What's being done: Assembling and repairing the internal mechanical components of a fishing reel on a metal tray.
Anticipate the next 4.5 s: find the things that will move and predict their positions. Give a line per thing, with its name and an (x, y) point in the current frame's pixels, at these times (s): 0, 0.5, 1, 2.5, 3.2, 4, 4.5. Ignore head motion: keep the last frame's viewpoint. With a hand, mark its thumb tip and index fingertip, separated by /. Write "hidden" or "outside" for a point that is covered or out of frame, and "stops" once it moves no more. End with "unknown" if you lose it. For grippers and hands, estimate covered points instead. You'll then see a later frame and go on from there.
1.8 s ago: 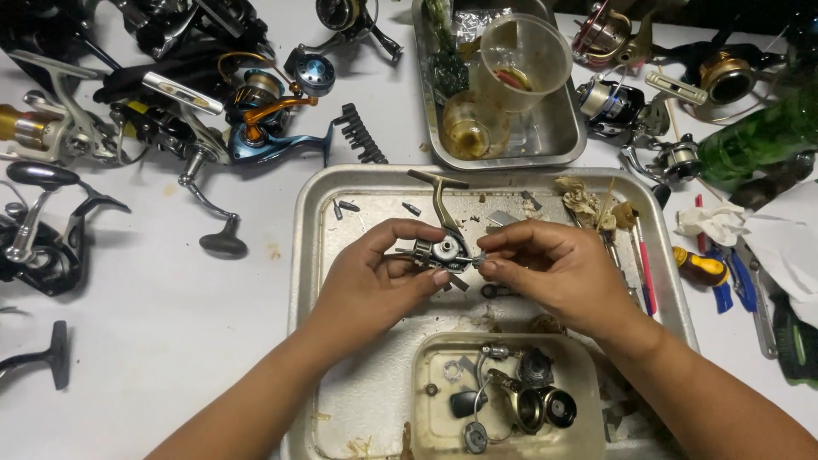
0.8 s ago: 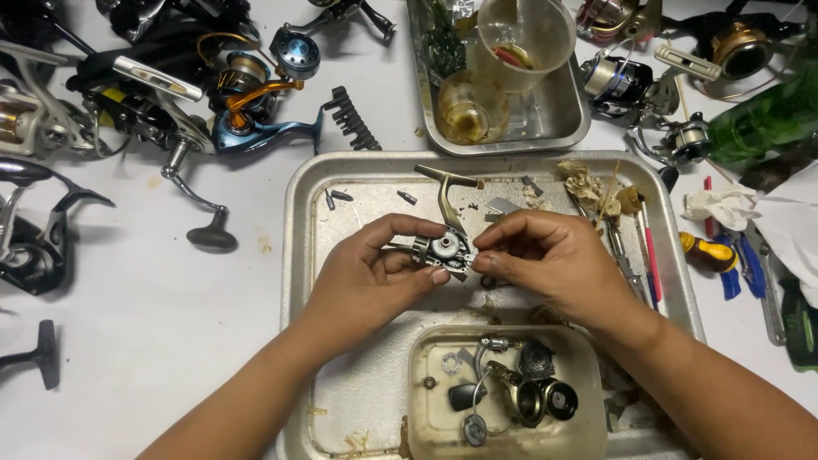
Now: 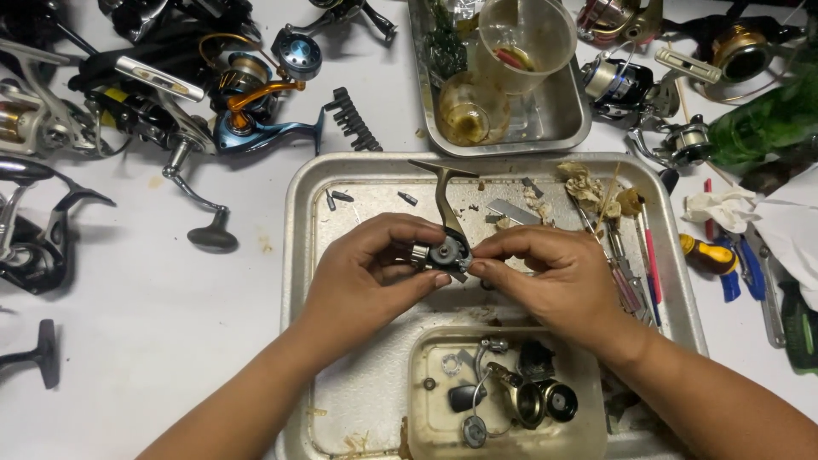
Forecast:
left hand: (445, 278)/(443, 242) (448, 283)/(446, 249) (452, 287)/(447, 255) (410, 243)/(418, 241) (405, 241)/(412, 241) (408, 237)/(423, 217) (436, 270)/(401, 172)
right hand: (472, 272)/(476, 257) (463, 279)/(469, 267) (474, 273)/(469, 244) (486, 263)/(476, 235) (477, 267)/(472, 238) (477, 266)/(469, 240) (477, 268)/(480, 194)

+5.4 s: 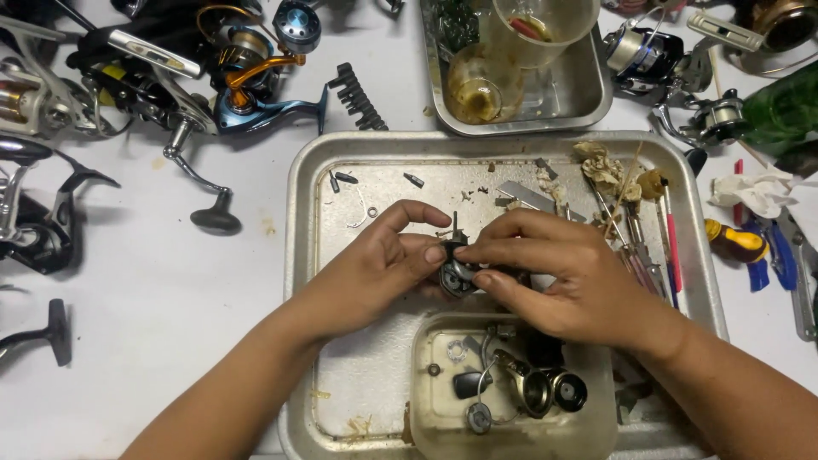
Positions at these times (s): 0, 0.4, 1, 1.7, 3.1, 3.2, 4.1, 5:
open fishing reel body with bronze foot: (460, 270) (462, 255) (452, 248) (457, 254) (468, 248) (466, 248) (472, 253) (462, 254)
left hand: (441, 252)/(451, 232) (454, 297)/(465, 225) (447, 272)/(460, 193) (444, 264)/(456, 191) (451, 275)/(457, 176) (446, 272)/(465, 182) (450, 278)/(479, 201) (450, 273)/(477, 201)
right hand: (476, 278)/(458, 253) (472, 274)/(466, 243) (462, 273)/(470, 240) (494, 246)/(483, 229) (497, 251)/(506, 251) (498, 250)/(500, 246) (505, 255)/(503, 252) (495, 252)/(498, 250)

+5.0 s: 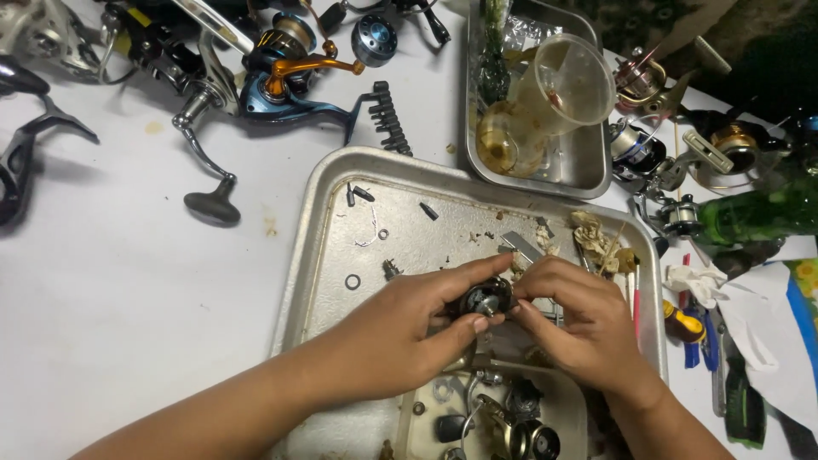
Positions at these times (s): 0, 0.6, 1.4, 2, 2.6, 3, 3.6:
open fishing reel body with bronze foot: (486, 302) (479, 299) (474, 296) (474, 297) (473, 296) (473, 295) (441, 255)
left hand: (486, 322)/(514, 254) (481, 318)/(505, 246) (484, 315)/(505, 252) (481, 318)/(505, 257) (485, 318)/(506, 259) (484, 315)/(504, 254) (441, 257)/(449, 201)
right hand: (512, 303)/(513, 301) (512, 303)/(509, 296) (507, 302)/(502, 293) (506, 302)/(499, 293) (506, 301)/(502, 292) (504, 302)/(500, 291) (728, 245)/(729, 234)

